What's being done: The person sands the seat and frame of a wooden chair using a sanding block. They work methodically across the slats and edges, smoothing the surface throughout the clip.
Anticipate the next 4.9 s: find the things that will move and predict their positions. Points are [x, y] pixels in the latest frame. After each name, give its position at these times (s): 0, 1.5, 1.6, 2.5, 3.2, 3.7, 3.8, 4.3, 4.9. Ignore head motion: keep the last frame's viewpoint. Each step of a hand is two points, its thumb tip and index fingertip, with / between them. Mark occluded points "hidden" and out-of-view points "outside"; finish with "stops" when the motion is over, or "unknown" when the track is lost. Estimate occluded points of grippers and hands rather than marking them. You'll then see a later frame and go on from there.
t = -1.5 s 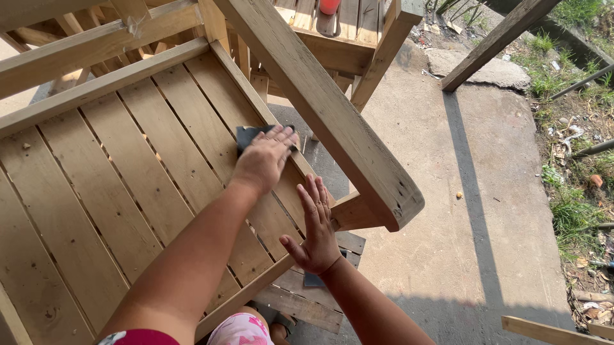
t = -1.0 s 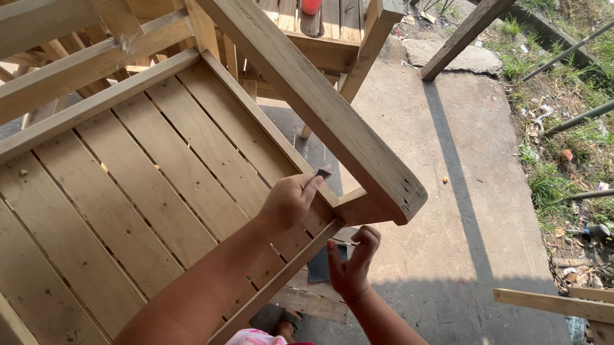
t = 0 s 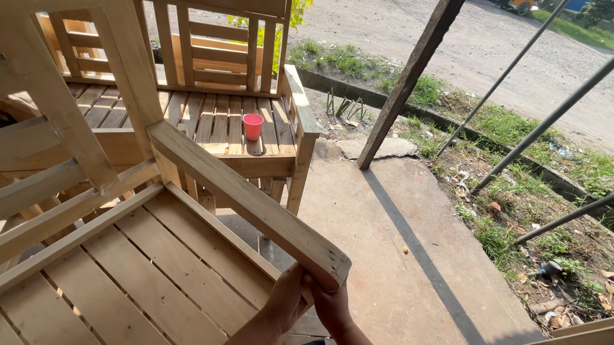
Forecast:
dark sandpaper piece: hidden [297, 290] [294, 286] [295, 289] [292, 264] [308, 264] [308, 266] [293, 257] [292, 249]
left hand: [303, 264]/[315, 265] [285, 259]/[299, 257] [283, 261]/[299, 259] [294, 251]/[308, 257] [286, 258]/[302, 257] [290, 256]/[304, 247] [288, 256]/[300, 243] [287, 257]/[292, 251] [298, 259]/[301, 247]
right hand: [309, 278]/[310, 267] [299, 271]/[315, 254] [297, 269]/[312, 253] [293, 270]/[311, 253] [316, 271]/[309, 261] [327, 270]/[315, 260] [328, 268]/[317, 259] [328, 265]/[318, 252] [333, 260]/[313, 254]

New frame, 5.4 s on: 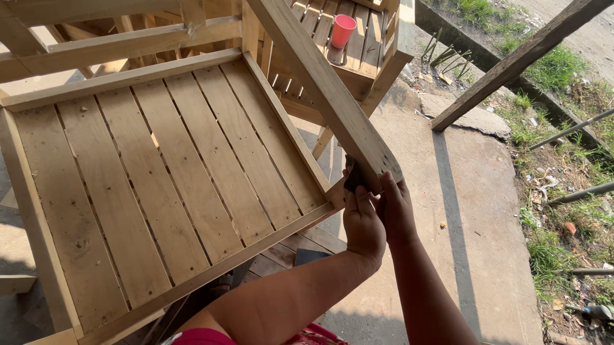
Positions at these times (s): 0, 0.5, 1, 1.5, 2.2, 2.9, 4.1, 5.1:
dark sandpaper piece: [355, 177] [345, 153] [361, 189] [352, 169] [336, 181] [335, 164] [343, 153] [318, 160]
left hand: [357, 175]/[352, 155] [360, 179]/[358, 161] [366, 186]/[359, 164] [355, 179]/[356, 166] [338, 186]/[343, 183] [343, 175]/[350, 173] [342, 163]/[360, 164] [326, 174]/[333, 165]
right hand: [389, 173]/[382, 162] [392, 171]/[377, 161] [391, 168]/[380, 159] [393, 169]/[380, 160] [396, 171]/[387, 160] [395, 172]/[382, 163] [397, 172]/[409, 153] [316, 222]/[313, 223]

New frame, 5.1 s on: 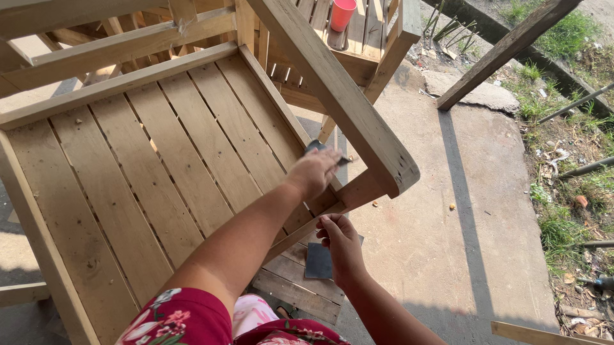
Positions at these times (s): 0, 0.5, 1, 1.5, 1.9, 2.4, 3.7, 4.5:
dark sandpaper piece: [324, 153] [261, 84] [280, 172] [228, 104] [232, 112] [257, 153] [292, 210] [287, 206]
left hand: [334, 167]/[339, 157] [280, 89]/[279, 77] [296, 187]/[302, 170] [255, 99]/[255, 86] [261, 108]/[262, 97] [283, 159]/[288, 144] [301, 234]/[316, 218] [298, 235]/[319, 220]
right hand: [326, 217]/[322, 217] [300, 203]/[319, 176] [294, 203]/[312, 176] [293, 213]/[313, 183] [294, 212]/[315, 183] [291, 211]/[313, 180] [334, 213]/[347, 209] [332, 212]/[328, 209]

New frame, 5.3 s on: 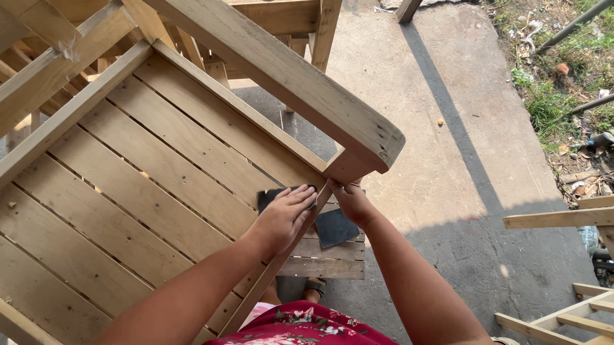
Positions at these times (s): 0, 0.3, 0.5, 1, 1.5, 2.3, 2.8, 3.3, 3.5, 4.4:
dark sandpaper piece: [281, 199] [282, 193] [275, 198] [279, 187] [265, 211] [278, 200] [283, 179] [278, 188] [232, 244] [136, 134]
left hand: [308, 210]/[317, 192] [313, 204]/[320, 187] [305, 209]/[314, 191] [303, 206]/[312, 188] [293, 230]/[303, 209] [299, 224]/[311, 203] [311, 205]/[320, 186] [301, 211]/[312, 190] [258, 265]/[273, 242] [177, 123]/[170, 99]
right hand: [326, 175]/[325, 166] [325, 176]/[321, 172] [326, 175]/[323, 168] [324, 175]/[321, 169] [328, 177]/[326, 172] [327, 193]/[336, 199] [309, 175]/[305, 158] [313, 161]/[300, 142] [314, 160]/[297, 142] [306, 170]/[309, 145]

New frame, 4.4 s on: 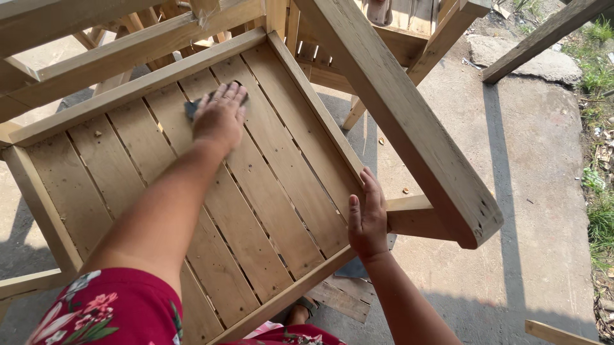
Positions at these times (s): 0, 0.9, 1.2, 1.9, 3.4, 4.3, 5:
dark sandpaper piece: [211, 103] [322, 178] [295, 147] [232, 81] [231, 82] [224, 83] [250, 74]
left hand: [250, 107]/[252, 83] [330, 200]/[353, 188] [320, 159]/[325, 140] [264, 79]/[266, 67] [262, 85]/[263, 73] [254, 88]/[256, 79] [276, 79]/[278, 68]
right hand: [354, 197]/[365, 173] [372, 215]/[392, 176] [353, 207]/[367, 173] [307, 175]/[327, 143] [280, 172]/[316, 138] stops

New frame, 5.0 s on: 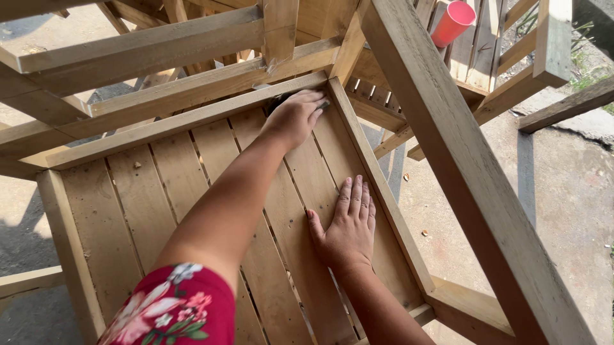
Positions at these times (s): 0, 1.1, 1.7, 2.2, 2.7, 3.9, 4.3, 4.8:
dark sandpaper piece: [293, 102] [155, 156] [187, 147] [304, 114] [243, 164] [312, 193] [327, 195] [303, 145]
left hand: [318, 111]/[322, 100] [195, 150]/[195, 143] [224, 143]/[226, 129] [339, 118]/[339, 97] [281, 166]/[286, 146] [339, 212]/[359, 190] [363, 206]/[370, 188] [343, 145]/[344, 127]
right hand: [310, 210]/[352, 179] [311, 208]/[353, 177] [312, 205]/[354, 175] [326, 223]/[355, 187] [338, 223]/[353, 188] [370, 224]/[381, 189] [422, 258]/[425, 212] [399, 271]/[415, 224]

